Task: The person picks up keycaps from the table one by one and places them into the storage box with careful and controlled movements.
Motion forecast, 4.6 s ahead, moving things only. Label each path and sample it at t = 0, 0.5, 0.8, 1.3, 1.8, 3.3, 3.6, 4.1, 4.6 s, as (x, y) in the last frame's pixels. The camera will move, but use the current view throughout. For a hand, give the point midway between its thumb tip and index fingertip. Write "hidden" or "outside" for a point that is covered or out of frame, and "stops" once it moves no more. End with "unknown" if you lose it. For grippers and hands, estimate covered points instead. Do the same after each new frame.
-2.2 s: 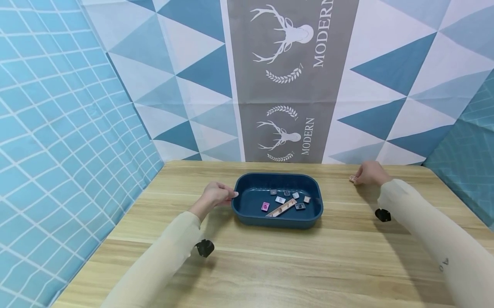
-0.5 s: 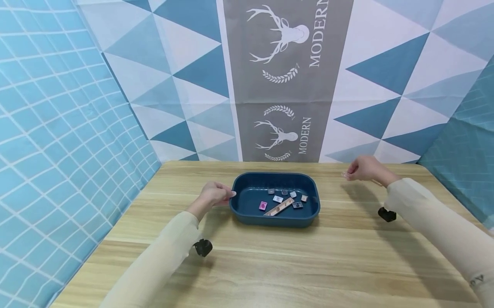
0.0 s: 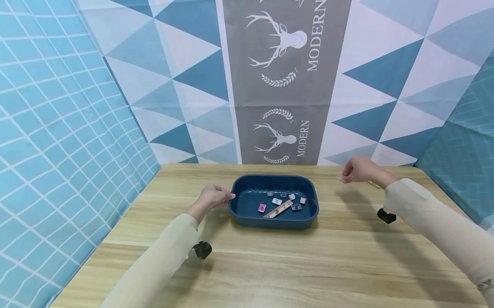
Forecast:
small pale pink keycap: (340, 177) (339, 178) (338, 178) (329, 182) (317, 186) (288, 178) (282, 176) (264, 179) (271, 196)
right hand: (341, 182) (341, 182) (338, 182) (328, 185) (317, 189) (288, 181) (281, 179) (262, 181) (267, 180)

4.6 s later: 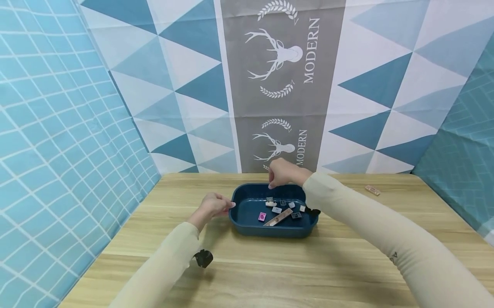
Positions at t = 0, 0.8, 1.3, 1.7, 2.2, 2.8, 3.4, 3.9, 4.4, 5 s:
right hand: (266, 187) (321, 178) (330, 180) (338, 180) (349, 181) (369, 189) stops

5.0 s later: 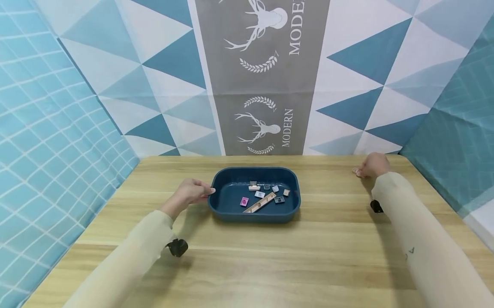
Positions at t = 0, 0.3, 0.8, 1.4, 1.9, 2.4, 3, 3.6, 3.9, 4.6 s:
wide peach keycap: (357, 172) (357, 174) (354, 173) (349, 175) (350, 174) (349, 170) (338, 167) (332, 167) (330, 167) (322, 164)
right hand: (358, 174) (358, 175) (356, 176) (350, 177) (351, 176) (349, 173) (338, 169) (332, 170) (330, 169) (322, 166)

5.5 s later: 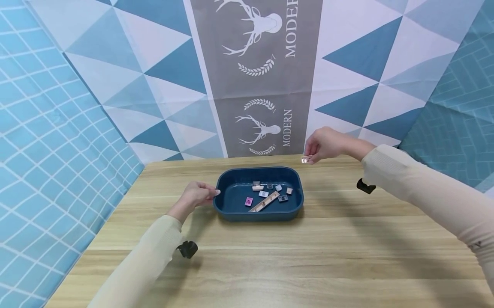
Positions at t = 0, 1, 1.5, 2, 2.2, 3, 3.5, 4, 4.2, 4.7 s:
wide peach keycap: (306, 160) (289, 165) (281, 168) (279, 171) (276, 171) (269, 178) (260, 179) (256, 182) (255, 182) (254, 196)
right hand: (306, 161) (287, 167) (280, 169) (277, 172) (275, 173) (267, 179) (258, 180) (255, 183) (253, 184) (244, 181)

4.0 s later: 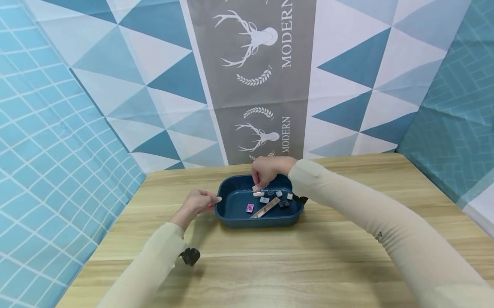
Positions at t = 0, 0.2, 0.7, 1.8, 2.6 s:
wide peach keycap: (256, 187) (255, 187) (255, 201) stops
right hand: (255, 188) (253, 189) (244, 187) (273, 187) (302, 184)

